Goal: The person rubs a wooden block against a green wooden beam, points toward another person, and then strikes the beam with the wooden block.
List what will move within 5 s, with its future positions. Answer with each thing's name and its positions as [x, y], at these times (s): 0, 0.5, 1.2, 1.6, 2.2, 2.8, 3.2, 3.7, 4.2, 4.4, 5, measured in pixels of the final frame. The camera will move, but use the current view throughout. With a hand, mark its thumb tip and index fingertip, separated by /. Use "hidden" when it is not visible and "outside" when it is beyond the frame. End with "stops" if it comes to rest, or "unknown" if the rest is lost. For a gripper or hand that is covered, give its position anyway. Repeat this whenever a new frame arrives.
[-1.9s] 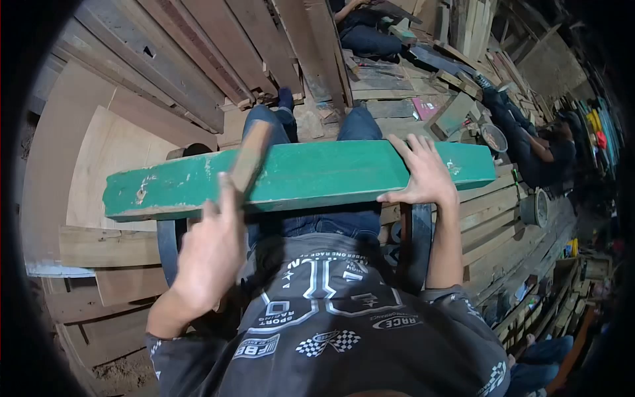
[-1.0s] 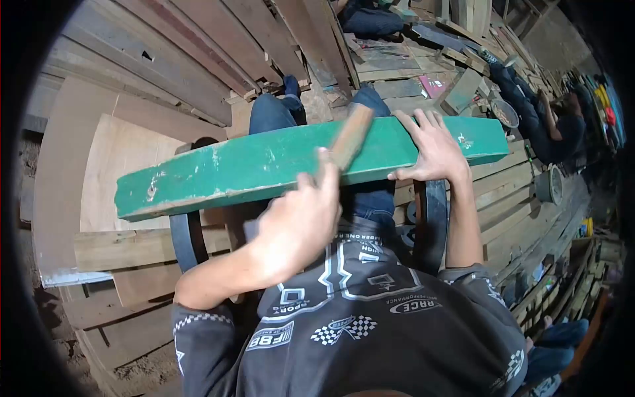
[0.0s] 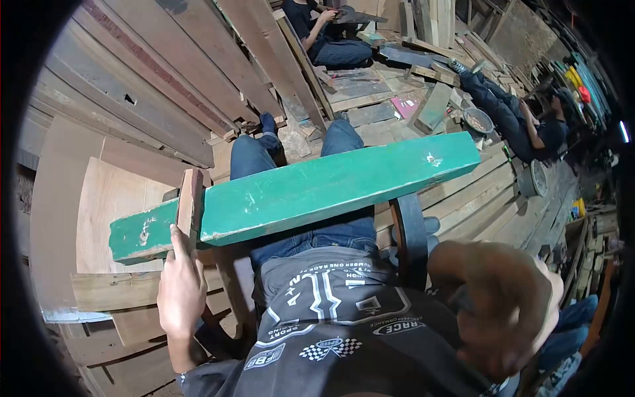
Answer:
right hand: [467, 368]/[454, 332] outside/[468, 330] [434, 393]/[470, 272] outside [463, 375]/outside [477, 374]/outside [496, 367]/[496, 367] [494, 121]/[452, 163] [455, 129]/[411, 141] [381, 129]/[366, 101] [359, 138]/[361, 108]

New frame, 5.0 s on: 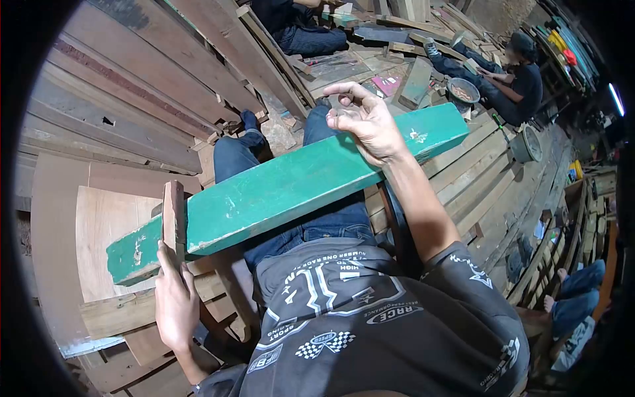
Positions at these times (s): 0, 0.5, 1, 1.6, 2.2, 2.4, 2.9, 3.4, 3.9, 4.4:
wooden sanding block: [174, 223] [174, 223] [174, 224] [174, 225] [172, 227] [161, 231] [134, 245] [114, 262] [129, 267] [110, 279]
left hand: [180, 267]/[161, 242] [179, 267]/[160, 241] [181, 267]/[161, 242] [181, 268]/[164, 247] [181, 268]/[160, 244] [158, 267]/[148, 249] [149, 282]/[128, 265] [133, 294]/[110, 281] [144, 306]/[123, 288] [114, 310]/[109, 298]
right hand: [330, 124]/[328, 92] [333, 122]/[333, 90] [335, 121]/[338, 90] [339, 116]/[333, 101] [334, 124]/[328, 119] [339, 138]/[328, 112] [373, 123]/[377, 119] [374, 124]/[379, 119] [375, 123]/[380, 120] [378, 123]/[384, 117]

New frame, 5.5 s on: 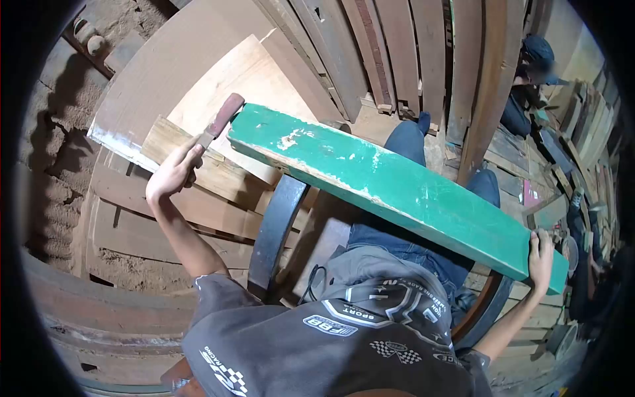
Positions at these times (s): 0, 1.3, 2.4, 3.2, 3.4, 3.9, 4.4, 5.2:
wooden sanding block: [217, 122] [264, 101] [297, 93] [389, 126] [365, 116] [435, 150] [335, 111] [375, 171]
left hand: [199, 145]/[203, 138] [254, 119]/[246, 117] [291, 99]/[272, 104] [367, 124]/[355, 118] [355, 114]/[343, 110] [418, 152]/[407, 138] [312, 129]/[314, 107] [335, 184]/[348, 156]

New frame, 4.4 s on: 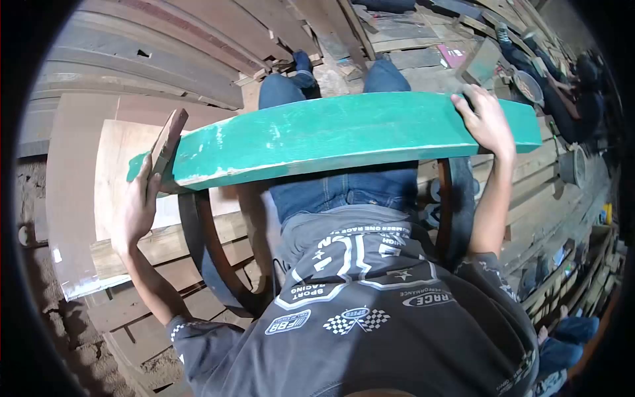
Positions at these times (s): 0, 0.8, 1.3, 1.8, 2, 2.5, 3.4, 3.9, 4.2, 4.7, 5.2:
wooden sanding block: [165, 145] [215, 170] [320, 148] [385, 165] [388, 165] [464, 150] [536, 150] [530, 142] [539, 143] [506, 142] [528, 137]
left hand: [157, 176]/[151, 156] [183, 214]/[184, 179] [273, 185]/[286, 137] [343, 212]/[334, 173] [349, 216]/[337, 184] [321, 214]/[299, 163] [439, 65]/[411, 53] [417, 68]/[396, 59] [418, 74]/[398, 64] stops
right hand: [454, 97]/[463, 98] [456, 99]/[463, 95] [463, 109]/[469, 85] [362, 231]/[379, 206] [357, 206]/[351, 190] [437, 171]/[432, 150] [534, 189]/[547, 172] [529, 192]/[539, 146] [533, 183]/[541, 149] [512, 196]/[518, 160] [529, 179]/[533, 149]

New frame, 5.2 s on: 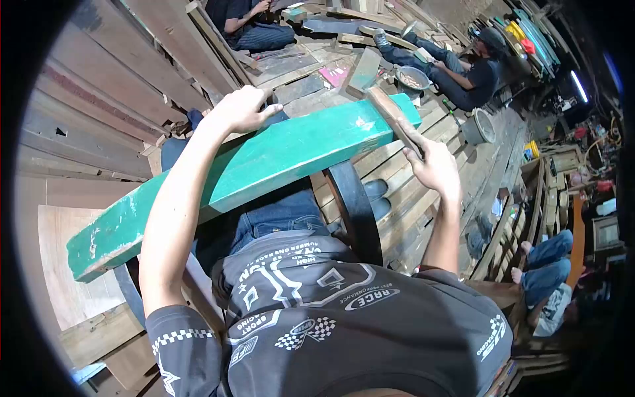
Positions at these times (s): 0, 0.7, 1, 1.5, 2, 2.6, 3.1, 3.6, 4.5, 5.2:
wooden sanding block: [395, 120] [376, 125] stops
left hand: [281, 107]/[266, 101] [293, 115]/[299, 111] [291, 115]/[296, 113] [298, 113]/[293, 108] [301, 114]/[292, 114] [304, 113]/[292, 114] [296, 101]/[292, 107] [299, 119]/[301, 115] [306, 113]/[291, 114] [296, 108]/[289, 112]
right hand: [409, 154]/[404, 128] [393, 160]/[387, 129] [391, 161]/[386, 130] [390, 162]/[384, 128] stops

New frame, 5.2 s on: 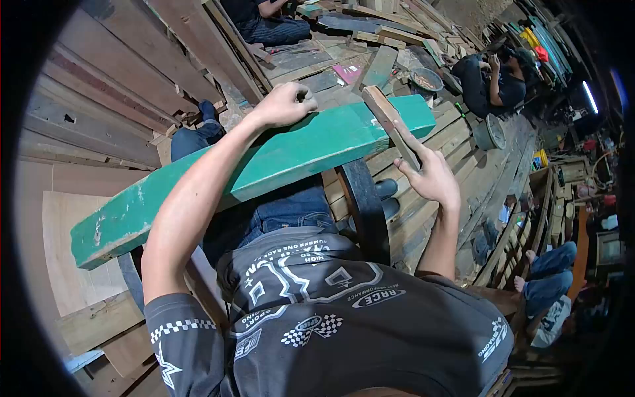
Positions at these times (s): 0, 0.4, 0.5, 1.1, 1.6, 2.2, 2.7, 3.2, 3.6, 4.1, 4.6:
left hand: [312, 103]/[304, 107] [310, 106]/[301, 112] [312, 108]/[299, 110] [319, 113]/[307, 107] [309, 90]/[305, 94] [313, 106]/[309, 110] [317, 108]/[305, 112] [320, 110]/[310, 111] [311, 98]/[307, 102] [318, 110]/[306, 113] [319, 109]/[308, 114]

